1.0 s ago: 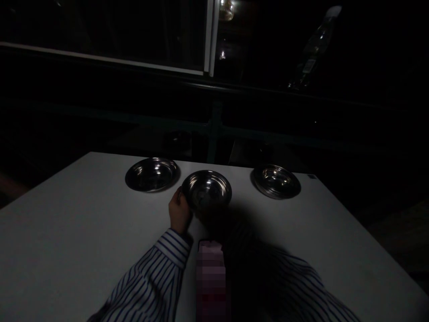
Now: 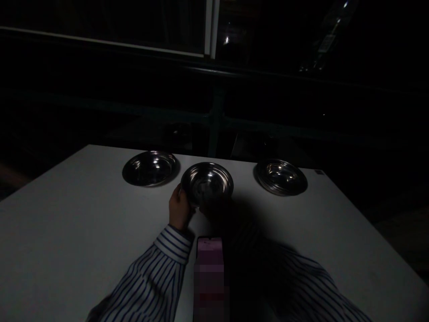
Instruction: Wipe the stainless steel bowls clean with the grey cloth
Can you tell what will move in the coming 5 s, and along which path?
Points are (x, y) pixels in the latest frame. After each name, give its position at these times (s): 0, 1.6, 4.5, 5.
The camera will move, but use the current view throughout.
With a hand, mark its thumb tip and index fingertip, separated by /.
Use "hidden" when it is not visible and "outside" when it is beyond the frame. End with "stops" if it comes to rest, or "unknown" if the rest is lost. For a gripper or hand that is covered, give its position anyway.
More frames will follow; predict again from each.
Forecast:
right hand: (201, 207)/(196, 204) (197, 215)/(195, 205) unknown

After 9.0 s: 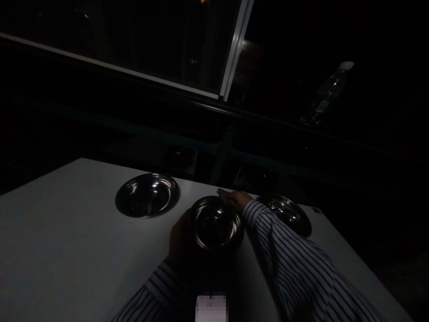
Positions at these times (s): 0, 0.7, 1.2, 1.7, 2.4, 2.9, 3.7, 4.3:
grey cloth: (225, 195) (231, 199) (198, 194) (234, 200) (206, 191) (208, 195) (188, 208) (186, 215)
left hand: (204, 222)/(205, 213) (194, 217)/(198, 213) (196, 216)/(202, 214) (197, 218)/(203, 215) (202, 218)/(206, 214) (187, 219)/(195, 225) (179, 212)/(189, 223) (171, 212)/(187, 224)
right hand: (225, 203)/(225, 201) (231, 209)/(231, 208) (202, 205)/(201, 203) (232, 211)/(234, 209) (208, 203)/(206, 200) (203, 203)/(205, 199) (184, 222)/(186, 219) (181, 230)/(183, 226)

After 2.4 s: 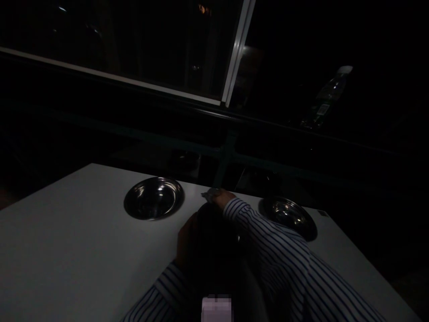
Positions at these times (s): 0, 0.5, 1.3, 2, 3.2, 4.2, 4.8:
grey cloth: (210, 194) (211, 197) (193, 211) (190, 218) hidden (263, 235) (257, 213)
left hand: (206, 221)/(210, 217) (192, 221)/(199, 228) (184, 215)/(193, 226) (176, 215)/(192, 227) (175, 215)/(186, 215) (190, 225)/(189, 221) (255, 213)/(254, 210)
right hand: (211, 206)/(210, 203) (206, 205)/(209, 202) (189, 224)/(190, 221) (186, 232)/(188, 228) unknown

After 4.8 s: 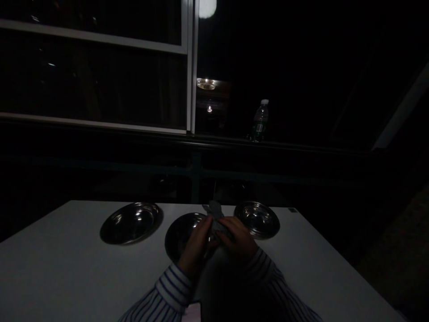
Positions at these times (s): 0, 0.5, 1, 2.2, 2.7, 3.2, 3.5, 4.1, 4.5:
grey cloth: (215, 217) (215, 214) (217, 212) (202, 200) (225, 206) (229, 215) (231, 223) (229, 226) (227, 222)
left hand: (211, 217)/(214, 216) (209, 220)/(206, 212) (216, 210)/(216, 207) (205, 203)/(207, 207) (226, 215)/(223, 206) (229, 226)/(232, 217) (222, 217)/(225, 216) (202, 206)/(199, 200) (195, 206)/(192, 204)
right hand: (218, 234)/(215, 222) (229, 209)/(227, 205) (227, 213)/(223, 208) (234, 229)/(231, 210) (229, 217)/(224, 215) (231, 215)/(225, 212) (239, 213)/(233, 208) (263, 205)/(257, 201) (262, 207)/(258, 203)

